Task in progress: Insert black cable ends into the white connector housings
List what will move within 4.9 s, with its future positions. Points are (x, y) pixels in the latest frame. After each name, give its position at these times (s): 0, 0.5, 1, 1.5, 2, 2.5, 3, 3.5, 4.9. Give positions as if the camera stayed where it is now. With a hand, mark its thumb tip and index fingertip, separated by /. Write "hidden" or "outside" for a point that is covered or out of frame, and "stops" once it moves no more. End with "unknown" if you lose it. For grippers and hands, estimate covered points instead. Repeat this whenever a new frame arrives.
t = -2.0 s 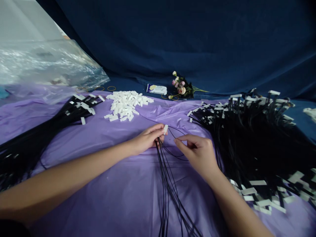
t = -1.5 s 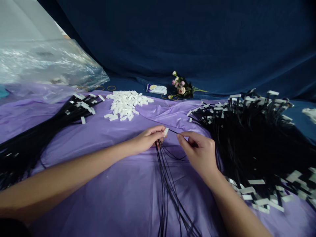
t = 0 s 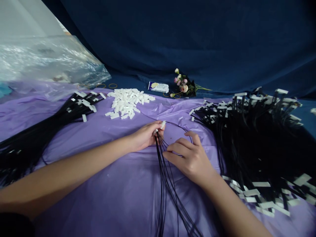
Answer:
white connector housing: (163, 125) (162, 125) (162, 125) (162, 124) (165, 126) (164, 125) (165, 127) (167, 132) (168, 134)
black cable bundle: (163, 165) (162, 166) (162, 166) (162, 166) (163, 167) (163, 166) (163, 167) (163, 169) (164, 171)
left hand: (165, 125)/(162, 128) (164, 124)/(162, 128) (163, 124)/(162, 128) (164, 124)/(162, 128) (166, 129)/(163, 131) (165, 127)/(164, 129) (166, 129)/(164, 131) (168, 133)/(166, 136) (169, 136)/(167, 140)
right hand: (169, 152)/(166, 156) (164, 156)/(157, 157) (164, 156)/(160, 158) (171, 151)/(166, 155) (222, 119)/(216, 119) (182, 137)/(181, 142) (182, 136)/(181, 142) (178, 138)/(177, 144) (178, 137)/(177, 145)

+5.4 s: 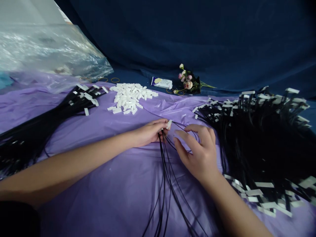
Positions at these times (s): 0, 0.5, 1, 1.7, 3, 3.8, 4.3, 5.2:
white connector housing: (169, 124) (169, 123) (169, 123) (170, 126) (172, 130) (174, 131) (174, 133) (166, 121)
black cable bundle: (166, 163) (166, 163) (165, 162) (166, 165) (165, 167) (166, 169) (166, 171) (165, 162)
left hand: (171, 126)/(170, 128) (170, 125)/(168, 127) (169, 125)/(167, 127) (172, 127)/(171, 130) (174, 132)/(171, 137) (173, 134)/(177, 136) (173, 135)/(173, 140) (169, 122)/(166, 126)
right hand: (178, 140)/(175, 134) (168, 153)/(165, 153) (217, 118)/(214, 118) (187, 133)/(187, 148) (183, 132)/(186, 147) (187, 138)/(195, 150) (183, 137)/(192, 149) (171, 159)/(164, 157)

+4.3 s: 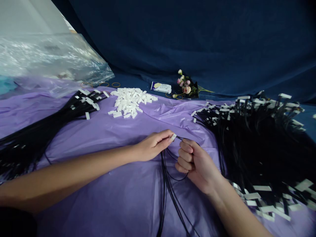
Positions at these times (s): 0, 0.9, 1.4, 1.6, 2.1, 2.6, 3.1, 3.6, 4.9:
white connector housing: (173, 137) (165, 125) (164, 125) (165, 126) (167, 127) (167, 127) stops
black cable bundle: (165, 174) (164, 165) stops
left hand: (172, 139)/(172, 144) (168, 126)/(166, 130) (167, 124)/(165, 129) (168, 125)/(165, 130) (168, 129)/(167, 132) (167, 129)/(166, 131) (168, 129)/(167, 131) (169, 128)/(168, 131) (168, 126)/(165, 130)
right hand: (182, 141)/(191, 153) (170, 162)/(163, 161) (170, 156)/(165, 157) (183, 136)/(183, 136) (195, 133)/(195, 133) (185, 139)/(184, 140) (183, 138)/(181, 141) (181, 138)/(181, 142) (168, 156)/(165, 158)

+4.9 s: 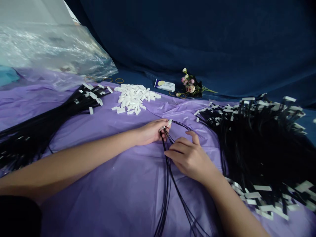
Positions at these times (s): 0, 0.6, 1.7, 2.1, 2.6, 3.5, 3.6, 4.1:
white connector housing: (169, 123) (171, 124) (172, 125) (173, 126) (174, 128) (174, 130) (174, 130) (167, 119)
black cable bundle: (168, 162) (169, 163) (169, 163) (169, 164) (168, 164) (169, 164) (169, 165) (174, 158)
left hand: (172, 124)/(169, 128) (173, 125)/(170, 129) (174, 126)/(173, 130) (175, 128)/(173, 132) (175, 130)/(173, 134) (176, 131)/(173, 136) (175, 132)/(173, 136) (169, 119)/(168, 122)
right hand: (172, 154)/(168, 156) (225, 123)/(221, 125) (189, 135)/(189, 142) (192, 136)/(191, 138) (187, 136)/(185, 134) (186, 136)/(184, 136) (185, 135)/(183, 136) (174, 150)/(175, 148)

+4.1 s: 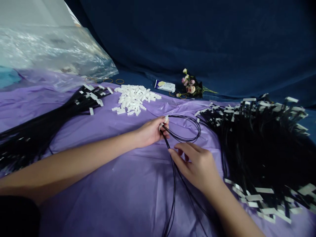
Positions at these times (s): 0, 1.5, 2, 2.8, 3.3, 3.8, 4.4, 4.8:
black cable bundle: (173, 159) (172, 161) (165, 161) (160, 160) (162, 161) (163, 159) (164, 157) (167, 157)
left hand: (168, 120)/(167, 123) (166, 122)/(163, 126) stops
right hand: (174, 151)/(175, 149) (164, 150)/(168, 156) (158, 156)/(164, 157) (154, 158)/(158, 160) (156, 157)/(162, 161) (161, 151)/(162, 159) (162, 153)/(163, 152) (167, 151)/(165, 155)

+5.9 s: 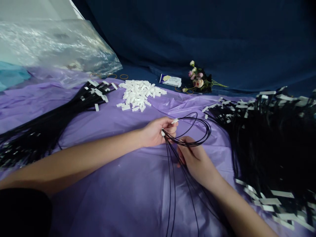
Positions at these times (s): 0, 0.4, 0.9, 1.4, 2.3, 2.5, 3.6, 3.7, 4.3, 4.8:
white connector housing: (175, 122) (173, 121) (174, 121) (175, 122) (177, 124) (178, 124) (181, 126) (181, 127) (181, 126) (176, 122)
black cable bundle: (175, 155) (169, 156) (172, 156) (171, 159) (172, 162) (172, 161) (173, 164) (173, 164) (173, 163) (174, 162)
left hand: (175, 122)/(172, 126) (175, 123)/(170, 126) (175, 121)/(172, 125) (176, 124)/(173, 127) (178, 126)/(174, 128) (178, 127)/(174, 129) (182, 128)/(179, 132) (182, 128)/(179, 134) (182, 128)/(179, 132) (179, 123)/(175, 127)
right hand: (176, 142)/(177, 148) (196, 147)/(191, 150) (266, 147)/(252, 127) (199, 142)/(197, 142) (196, 144)/(193, 144) (197, 143)/(193, 144) (194, 140)/(191, 139) (194, 140)/(191, 139) (193, 138)/(191, 136) (181, 163)/(172, 160)

